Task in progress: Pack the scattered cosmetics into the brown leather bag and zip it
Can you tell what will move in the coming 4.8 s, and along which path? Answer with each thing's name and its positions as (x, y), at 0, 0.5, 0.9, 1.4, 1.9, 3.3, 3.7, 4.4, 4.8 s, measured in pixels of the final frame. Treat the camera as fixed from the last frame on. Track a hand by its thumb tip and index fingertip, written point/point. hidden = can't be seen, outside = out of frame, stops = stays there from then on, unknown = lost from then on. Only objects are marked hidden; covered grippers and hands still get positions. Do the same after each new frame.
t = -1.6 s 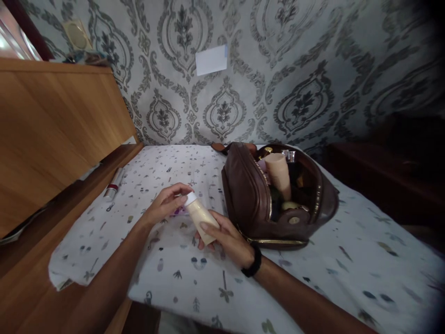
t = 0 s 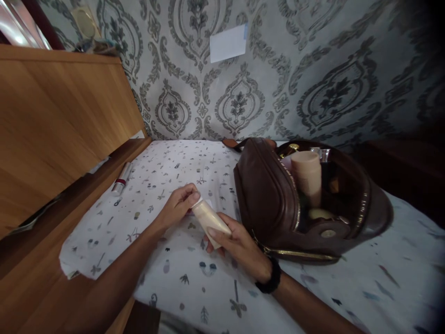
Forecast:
left hand: (200, 192)/(194, 203) (198, 186)/(188, 206) (198, 194)/(206, 185) (192, 183)/(194, 194) (195, 185)/(196, 197) (198, 193)/(203, 193) (197, 193)/(204, 192) (198, 200)/(204, 186) (197, 188)/(203, 191)
right hand: (207, 228)/(205, 226) (205, 228)/(204, 227) (210, 221)/(208, 222) (224, 209)/(211, 226) (223, 211)/(211, 227) stops

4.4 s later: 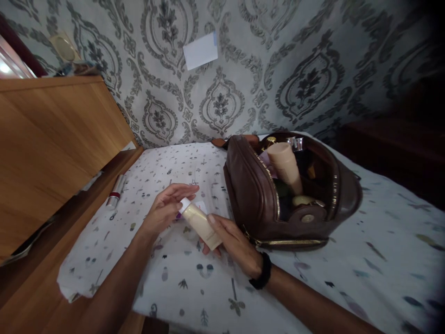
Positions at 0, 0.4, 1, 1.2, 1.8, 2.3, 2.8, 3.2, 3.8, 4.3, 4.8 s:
cream tube with white cap: (200, 223) (200, 221) (203, 220) (204, 219) (204, 220) (204, 222) (204, 224) (197, 212) (202, 220) (203, 212) (211, 143)
left hand: (185, 203)/(190, 189) (184, 192)/(192, 193) (187, 196)/(191, 195) (188, 201)/(195, 189) (182, 199)/(194, 190) (182, 201)/(191, 192) (183, 203)/(191, 196) (177, 197)/(186, 187) (193, 213)/(198, 205) (201, 221)/(204, 207) (216, 142)/(211, 148)
right hand: (207, 213)/(201, 234) (209, 212)/(201, 230) (210, 211)/(201, 227) (212, 208)/(200, 222) (211, 206)/(196, 220) (211, 208)/(196, 225) (210, 206)/(194, 224) (209, 217)/(200, 207) (210, 220)/(208, 205) (227, 212)/(211, 206) (224, 213)/(203, 220)

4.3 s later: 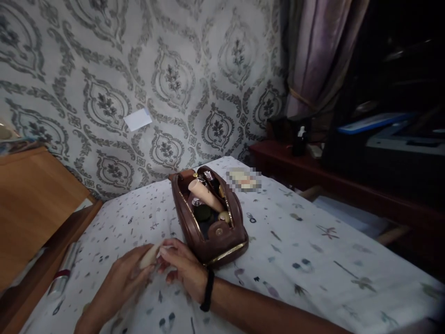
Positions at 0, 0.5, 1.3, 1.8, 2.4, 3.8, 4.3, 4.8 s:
cream tube with white cap: (151, 255) (140, 197) (172, 176) (185, 167) (172, 158) hidden hidden hidden
left hand: (151, 265)/(155, 249) (140, 197)/(143, 199) unknown
right hand: (161, 249)/(159, 246) (159, 251)/(154, 263) (162, 252)/(154, 267) (160, 252)/(154, 268) (161, 253)/(154, 269) stops

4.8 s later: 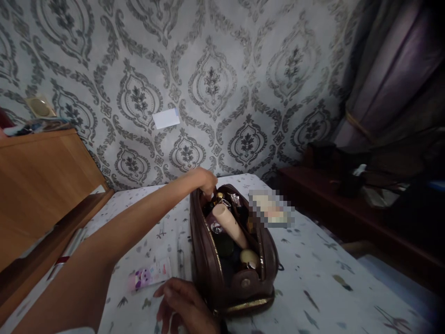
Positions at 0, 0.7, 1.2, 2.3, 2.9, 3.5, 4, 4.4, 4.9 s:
pink and white printed tube: (149, 275) (149, 275) (149, 275) (149, 275) (144, 277) (137, 307) (154, 304) stops
right hand: (166, 287)/(155, 298) (165, 287)/(155, 299) (166, 287)/(153, 298) (161, 289)/(155, 294) (160, 287)/(163, 275) (151, 295)/(157, 297) (151, 304)/(155, 296) stops

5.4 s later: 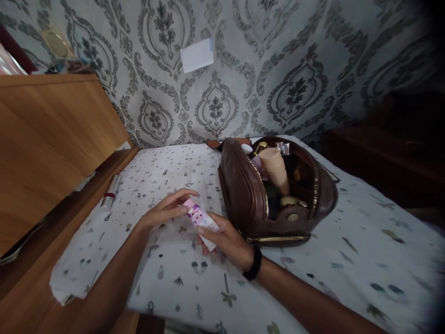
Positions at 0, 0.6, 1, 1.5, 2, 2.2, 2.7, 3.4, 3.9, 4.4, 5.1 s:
left hand: (189, 207)/(198, 200) (188, 204)/(196, 203) (190, 201)/(187, 212) (191, 202)/(192, 208) (189, 206)/(196, 199) (189, 204)/(191, 207) (187, 204)/(195, 203) (186, 198)/(190, 208) (189, 199)/(188, 211) (189, 197)/(185, 214) (188, 200)/(192, 205)

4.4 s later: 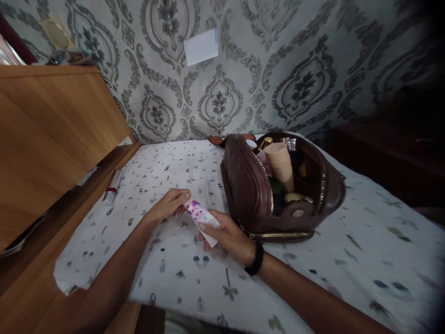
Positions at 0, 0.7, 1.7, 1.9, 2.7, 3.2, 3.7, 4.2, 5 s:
pink and white printed tube: (202, 219) (203, 218) (203, 217) (204, 218) (204, 217) (205, 217) (205, 221) (207, 221) (222, 145)
left hand: (192, 192)/(187, 209) (191, 195)/(194, 201) (192, 201)/(199, 194) (192, 198)/(196, 200) (193, 199)/(197, 200) (193, 199)/(194, 202) (190, 207)/(193, 201) (193, 207)/(196, 201) (215, 121)/(207, 130)
right hand: (197, 223)/(198, 223) (198, 221)/(199, 220) (199, 220)/(198, 219) (199, 220)/(198, 220) (200, 220)/(199, 219) (200, 218)/(200, 221) (206, 218)/(199, 224) (214, 223)/(200, 226) (216, 193)/(196, 211)

